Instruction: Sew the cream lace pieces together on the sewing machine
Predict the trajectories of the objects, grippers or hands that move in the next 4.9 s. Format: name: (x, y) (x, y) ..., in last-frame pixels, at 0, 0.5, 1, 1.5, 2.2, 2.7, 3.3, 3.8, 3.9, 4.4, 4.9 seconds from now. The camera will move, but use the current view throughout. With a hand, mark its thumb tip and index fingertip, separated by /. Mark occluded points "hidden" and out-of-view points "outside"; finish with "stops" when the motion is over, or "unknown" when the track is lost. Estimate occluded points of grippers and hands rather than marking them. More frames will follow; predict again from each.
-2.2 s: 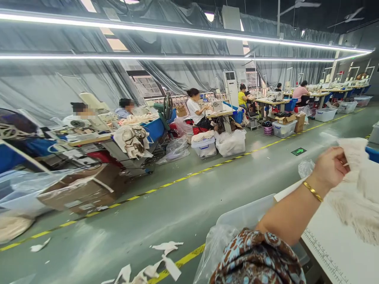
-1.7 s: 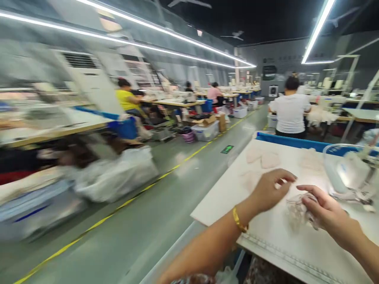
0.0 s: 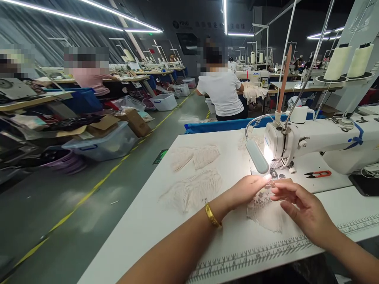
cream lace piece: (265, 207) (267, 207) (266, 204) (265, 208) (268, 209) (264, 206) (264, 207) (265, 207) (266, 207) (271, 207) (270, 200)
left hand: (274, 176)/(267, 193) (263, 188)/(266, 180) (261, 187)/(272, 190) (259, 187)/(269, 192) (267, 192)/(270, 192) (254, 183)/(259, 181) (255, 187)/(259, 181) (258, 187)/(264, 190) (258, 187)/(260, 195) (260, 190)/(261, 199) (267, 192)/(266, 185)
right hand: (283, 200)/(275, 188) (282, 222)/(282, 230) (280, 216)/(281, 223) (275, 220)/(278, 228) (279, 222)/(283, 230) (275, 195)/(266, 191) (273, 195)/(266, 193) (273, 195)/(265, 191) (274, 194)/(265, 190) (280, 201)/(274, 204) (279, 197)/(272, 199)

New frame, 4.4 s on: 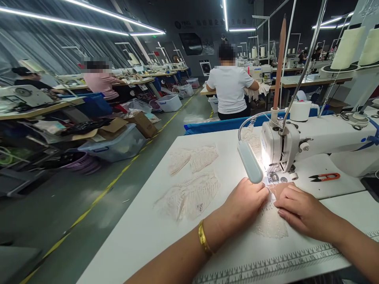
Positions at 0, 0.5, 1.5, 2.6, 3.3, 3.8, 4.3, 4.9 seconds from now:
cream lace piece: (271, 216) (270, 207) (270, 206) (270, 200) (272, 199) (271, 195) (270, 190) (270, 187)
left hand: (260, 196)/(260, 206) (268, 197)/(266, 190) (269, 197)/(267, 188) (263, 197)/(264, 202) (268, 197)/(270, 203) (269, 196)/(269, 205) (264, 192)/(268, 199) (266, 193)/(270, 200)
right hand: (281, 209)/(274, 212) (281, 204)/(273, 206) (281, 204)/(279, 212) (280, 205)/(272, 207) (281, 201)/(274, 206) (283, 201)/(273, 207) (282, 199)/(274, 202) (281, 199)/(275, 205)

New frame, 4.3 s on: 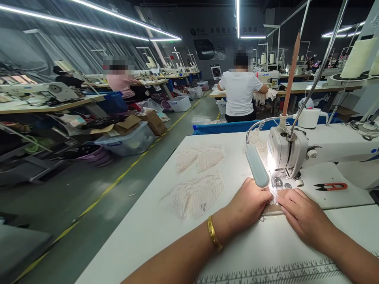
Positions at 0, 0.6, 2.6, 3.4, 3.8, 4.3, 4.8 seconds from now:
cream lace piece: (274, 195) (274, 192) (252, 145) hidden hidden hidden hidden
cream lace piece: hidden hidden hidden (213, 191) (200, 199) (267, 208) (272, 217)
left hand: (268, 196)/(272, 205) (270, 198)/(274, 206) (263, 155)/(264, 150) (207, 198)/(207, 201) (206, 186)/(208, 187) (251, 207)/(256, 202) (267, 209)/(263, 200)
right hand: (286, 205)/(278, 208) (285, 206)/(279, 211) (286, 203)/(280, 193) (285, 209)/(280, 199) (283, 214)/(276, 207) (277, 207)/(269, 192) (278, 211)/(276, 205)

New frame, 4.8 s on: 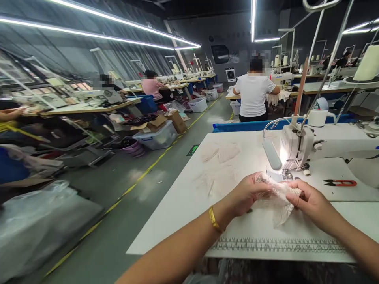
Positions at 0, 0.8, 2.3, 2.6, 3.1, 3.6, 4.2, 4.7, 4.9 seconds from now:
cream lace piece: (281, 199) (288, 200) (282, 208) (282, 209) (282, 208) (282, 209) (288, 211) (286, 205) (285, 205)
left hand: (277, 189)/(274, 185) (270, 192)/(269, 184) (277, 189)/(284, 195) (279, 189)/(287, 194) (278, 188)/(279, 186) (275, 188)/(281, 188) (280, 193)/(279, 200) (284, 195)/(285, 189) (284, 195)/(284, 191)
right hand: (286, 195)/(284, 193) (299, 188)/(303, 190) (293, 224)/(295, 233) (294, 224)/(297, 233) (296, 217)/(293, 217) (291, 198)/(284, 193) (302, 201)/(289, 200) (304, 199)/(292, 200) (302, 201)/(292, 203)

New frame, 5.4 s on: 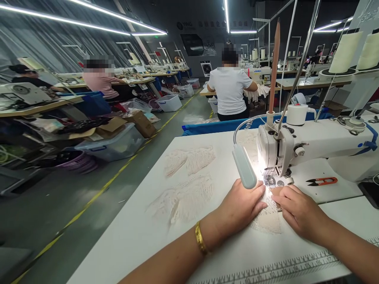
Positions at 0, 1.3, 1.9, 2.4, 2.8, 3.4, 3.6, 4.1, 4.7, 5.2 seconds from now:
cream lace piece: (268, 214) (267, 207) (269, 207) (270, 202) (269, 201) (267, 195) (267, 193) (267, 191) (267, 189) (264, 182)
left hand: (266, 205)/(266, 195) (261, 200)/(260, 203) (260, 204)/(264, 210) (264, 201)/(265, 208) (264, 201)/(265, 210) (262, 198)/(264, 207) (262, 198)/(266, 206) (263, 197)/(267, 203) (262, 201)/(265, 207) (264, 192)/(265, 198)
right hand: (288, 206)/(273, 205) (287, 204)/(270, 201) (283, 211)/(271, 215) (284, 207)/(273, 211) (285, 208)/(271, 209) (286, 207)/(272, 208) (287, 206)/(273, 207) (286, 203)/(273, 204) (284, 203)/(270, 201) (281, 198)/(269, 193)

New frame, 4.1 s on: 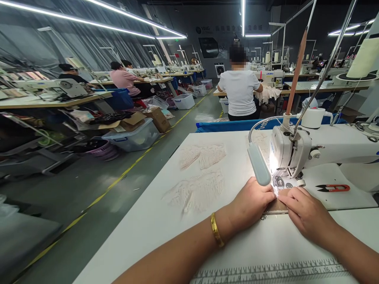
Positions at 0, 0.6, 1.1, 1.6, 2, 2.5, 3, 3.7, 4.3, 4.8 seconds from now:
cream lace piece: (275, 191) (275, 190) (273, 182) (271, 179) (257, 157) hidden hidden hidden hidden hidden
cream lace piece: hidden hidden hidden hidden hidden hidden (208, 205) (205, 204) (49, 162) (260, 247)
left hand: (272, 196)/(275, 203) (270, 200)/(272, 207) (272, 192)/(273, 198) (272, 189)/(271, 196) (268, 173)/(266, 177) (210, 162)/(215, 162) (209, 195)/(212, 200) (204, 195)/(208, 195) (29, 163)/(39, 154) (254, 228)/(260, 211)
right hand: (294, 205)/(281, 205) (292, 205)/(278, 201) (289, 200)/(277, 193) (290, 193)/(286, 193) (291, 195)/(284, 188) (286, 217)/(277, 205) (223, 283)/(209, 277) (218, 197)/(215, 203) (213, 201)/(212, 203) (259, 221)/(254, 211)

